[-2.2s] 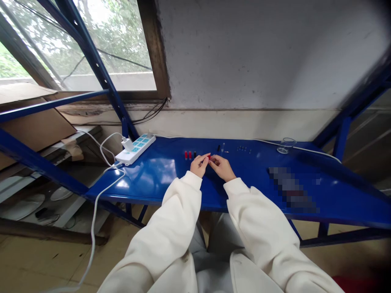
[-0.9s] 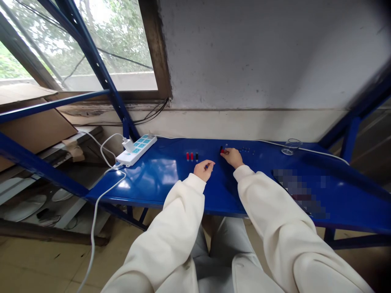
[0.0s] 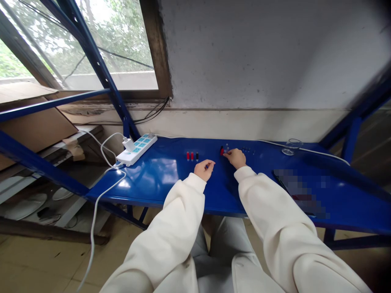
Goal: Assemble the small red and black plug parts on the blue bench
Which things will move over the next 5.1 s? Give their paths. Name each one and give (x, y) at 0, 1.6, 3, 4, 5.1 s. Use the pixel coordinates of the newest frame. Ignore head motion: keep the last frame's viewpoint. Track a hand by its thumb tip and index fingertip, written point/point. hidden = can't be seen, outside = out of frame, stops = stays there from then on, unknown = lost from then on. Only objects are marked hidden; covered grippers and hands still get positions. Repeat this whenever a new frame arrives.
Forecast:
black plug sleeve: (197, 155) (201, 157) (206, 160) (206, 161) (200, 157)
right hand: (224, 154)/(227, 157) (204, 157)/(203, 156) (220, 158)/(218, 164) (217, 159)/(216, 166) (216, 159)/(214, 158)

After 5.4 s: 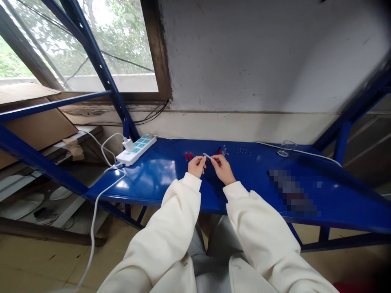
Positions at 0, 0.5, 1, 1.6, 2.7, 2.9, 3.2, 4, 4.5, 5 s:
black plug sleeve: (201, 160) (207, 160) (207, 163) (223, 155) (221, 157) (222, 157) (221, 157) hidden hidden hidden
silvery plug insert: (208, 156) (209, 158) hidden hidden (224, 153) stops
left hand: (206, 156)/(206, 160) (206, 158)/(208, 159) (206, 158)/(206, 158) (208, 162)/(210, 164) (209, 162)/(211, 165) (209, 163)/(211, 165) (209, 163)/(211, 165) (194, 150)/(194, 148) (192, 156)/(192, 154) (192, 155)/(193, 157)
right hand: (213, 160)/(211, 159) (208, 165)/(207, 164) (208, 165)/(209, 165) (222, 159)/(224, 160) (224, 158)/(226, 161) (223, 159)/(225, 162) (223, 159)/(225, 160) (212, 159)/(211, 163) (210, 161)/(210, 166) (210, 162)/(210, 166)

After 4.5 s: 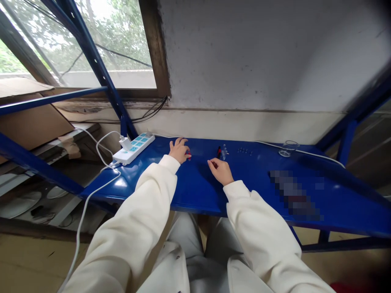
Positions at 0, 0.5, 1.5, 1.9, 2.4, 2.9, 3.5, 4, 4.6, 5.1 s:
red plug sleeve: (189, 158) (189, 156) (208, 157) (205, 156) (202, 158) (201, 157) (198, 155) (212, 162) (219, 158) (219, 159)
silvery plug insert: hidden hidden hidden hidden (209, 160) (210, 162) (211, 160) (224, 158) stops
left hand: (190, 156)/(190, 154) (191, 154)/(192, 156) (205, 157)/(204, 157) (202, 155)/(201, 155) (200, 154)/(199, 156) (206, 159)/(205, 157) (202, 156)/(201, 155) (216, 165)/(215, 163) (221, 160)/(219, 162) (220, 162)/(217, 163)
right hand: (209, 162)/(209, 166) (209, 162)/(209, 166) (215, 158)/(212, 161) (214, 159)/(209, 156) (209, 162)/(207, 159) (210, 163)/(208, 162) (215, 165)/(215, 165) (225, 163)/(226, 163) stops

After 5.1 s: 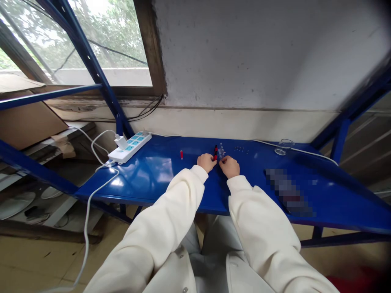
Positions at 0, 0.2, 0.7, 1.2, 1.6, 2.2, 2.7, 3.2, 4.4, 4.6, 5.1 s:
red plug sleeve: (181, 154) (181, 154) (181, 154) (181, 156) (181, 153) (193, 154) (200, 157) (200, 158) (213, 161) stops
left hand: (216, 161)/(214, 162) (217, 161)/(214, 161) (217, 162)/(214, 160) (184, 152)/(177, 146) (184, 154)/(176, 151) (193, 151)/(195, 155) (198, 156)/(202, 157) (199, 158)/(202, 156) (217, 165)/(214, 165) (218, 164)/(215, 164) (217, 166)/(214, 160)
right hand: (221, 162)/(222, 162) (221, 161)/(222, 162) (221, 161)/(222, 161) (220, 162)/(225, 160) (222, 158)/(224, 162) (211, 160)/(213, 167) (206, 161)/(206, 162) (205, 163)/(204, 159) (223, 165)/(225, 166) stops

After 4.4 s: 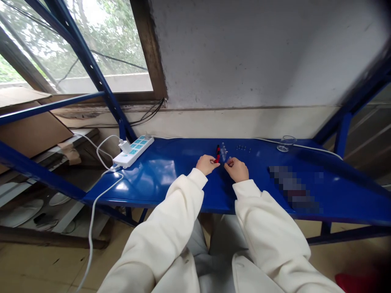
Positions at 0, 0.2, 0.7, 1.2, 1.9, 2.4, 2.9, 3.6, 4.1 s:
red plug sleeve: (216, 161) (217, 161) (218, 162) (217, 161) (202, 155) (202, 157) (205, 156) (205, 161) (199, 158)
left hand: (220, 165)/(218, 165) (222, 163)/(218, 164) (221, 166)/(217, 160) (218, 164)/(218, 164) (198, 157)/(197, 156) (198, 158)/(197, 157) (204, 161)/(204, 151) (203, 160)/(202, 157) (203, 161)/(202, 163)
right hand: (226, 165)/(228, 165) (225, 165)/(227, 166) (225, 166)/(227, 165) (225, 165)/(226, 166) (207, 162)/(209, 161) (208, 163)/(209, 163) (207, 164)/(208, 163) (204, 163)/(205, 163) (204, 163)/(205, 162)

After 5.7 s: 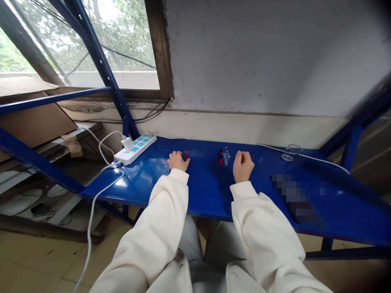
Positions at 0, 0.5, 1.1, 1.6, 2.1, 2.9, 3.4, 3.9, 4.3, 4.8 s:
left hand: (188, 158)/(183, 155) (222, 167)/(226, 156) (215, 165)/(218, 163) (211, 161)/(212, 161) (210, 160)/(210, 159) (212, 160)/(212, 159) (212, 160)/(213, 158) (217, 165)/(219, 158) (214, 163)/(215, 161) (213, 157)/(212, 156)
right hand: (241, 153)/(236, 156) (227, 166)/(228, 165) (225, 165)/(228, 164) (226, 165)/(227, 166) (220, 167)/(221, 168) (220, 168)/(221, 169) (220, 168)/(221, 169) (217, 166)/(220, 167) (217, 167)/(218, 168) (216, 165)/(216, 164)

